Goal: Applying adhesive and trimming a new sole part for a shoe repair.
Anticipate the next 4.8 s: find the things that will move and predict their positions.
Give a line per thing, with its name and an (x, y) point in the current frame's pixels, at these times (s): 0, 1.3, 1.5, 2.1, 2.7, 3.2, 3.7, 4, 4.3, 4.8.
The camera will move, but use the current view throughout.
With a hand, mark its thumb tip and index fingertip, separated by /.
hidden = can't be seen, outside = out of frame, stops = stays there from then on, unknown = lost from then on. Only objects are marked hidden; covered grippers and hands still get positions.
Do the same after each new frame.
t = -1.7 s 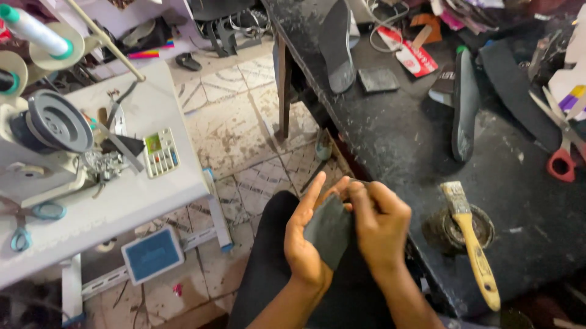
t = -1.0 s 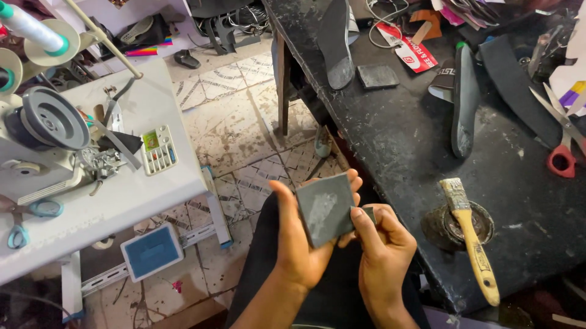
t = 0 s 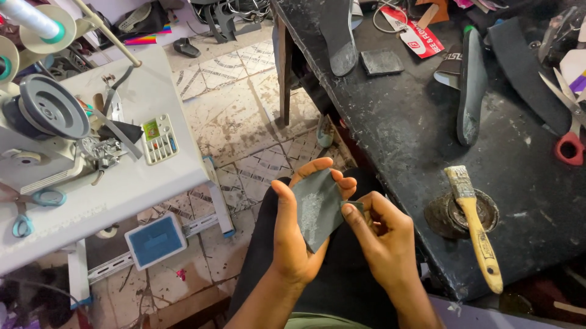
left hand: (269, 183)/(327, 162) (261, 199)/(312, 156) (260, 196)/(310, 153) (262, 201)/(308, 154) (264, 196)/(307, 153) (261, 203)/(298, 155) (269, 204)/(304, 157) (264, 199)/(305, 156) (264, 197)/(306, 155) (262, 202)/(303, 153)
right hand: (346, 207)/(360, 225) (346, 207)/(342, 225) (344, 209)/(340, 226) (345, 206)/(340, 226) (344, 203)/(340, 221) (326, 231)/(324, 246) (340, 199)/(344, 220) (342, 198)/(342, 219) (344, 196)/(344, 215) (324, 233)/(325, 248)

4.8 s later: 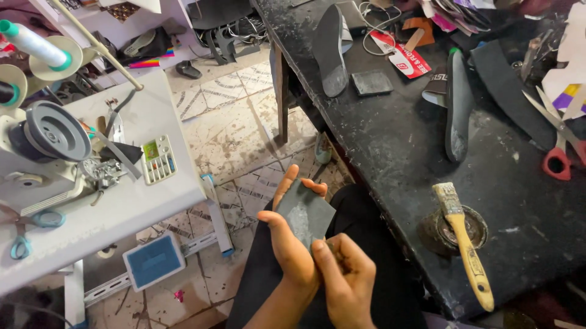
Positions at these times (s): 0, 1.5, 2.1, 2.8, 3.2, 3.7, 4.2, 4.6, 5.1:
square dark grey rubber sole piece: (306, 214) (307, 218) (308, 219) (308, 220) (322, 216) (329, 232) (307, 220) (308, 223) (302, 218)
small dark sandpaper scrap: hidden hidden hidden (365, 198) (347, 212) (357, 201) (336, 226) (344, 219) hidden
left hand: (257, 214)/(296, 168) (261, 215)/(302, 172) (262, 214)/(304, 173) (256, 217)/(302, 174) (288, 224)/(304, 172) (286, 199)/(347, 189) (253, 191)/(320, 181) (260, 196)/(318, 185) (245, 195)/(303, 183)
right hand: (319, 244)/(320, 259) (326, 223)/(333, 245) (336, 205)/(338, 224) (371, 200)/(370, 210) (354, 211)/(351, 216) (356, 201)/(351, 194) (331, 228)/(333, 241) (339, 217)/(336, 231) (316, 243)/(317, 260)

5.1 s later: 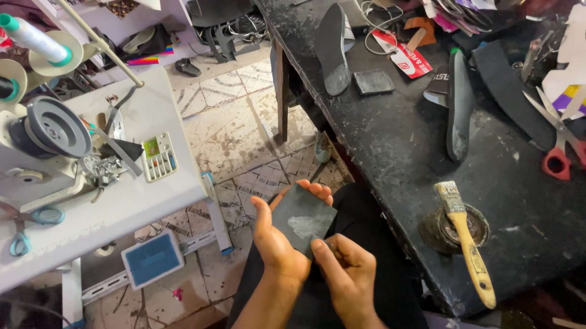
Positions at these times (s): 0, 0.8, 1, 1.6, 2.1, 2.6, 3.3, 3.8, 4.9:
left hand: (247, 194)/(306, 182) (259, 200)/(309, 189) (256, 203)/(306, 189) (257, 200)/(305, 187) (259, 199)/(308, 186) (264, 201)/(304, 186) (286, 202)/(304, 186) stops
right hand: (318, 243)/(319, 260) (340, 214)/(337, 234) (331, 221)/(332, 239) (334, 212)/(333, 230) (325, 232)/(324, 250) (335, 211)/(336, 230) (327, 209)/(336, 226) (315, 231)/(327, 244) (324, 204)/(336, 220)

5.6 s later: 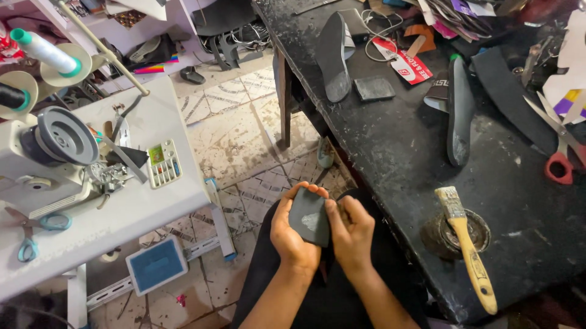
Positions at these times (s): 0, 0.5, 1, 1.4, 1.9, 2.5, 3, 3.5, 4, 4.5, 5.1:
right hand: (329, 202)/(339, 220) (322, 227)/(336, 244) (331, 207)/(339, 227) (327, 214)/(335, 235) (334, 214)/(339, 235) (320, 237)/(328, 256) (331, 205)/(340, 225) (314, 230)/(321, 241) (326, 200)/(334, 217) (315, 232)/(326, 244) (320, 222)/(328, 238)

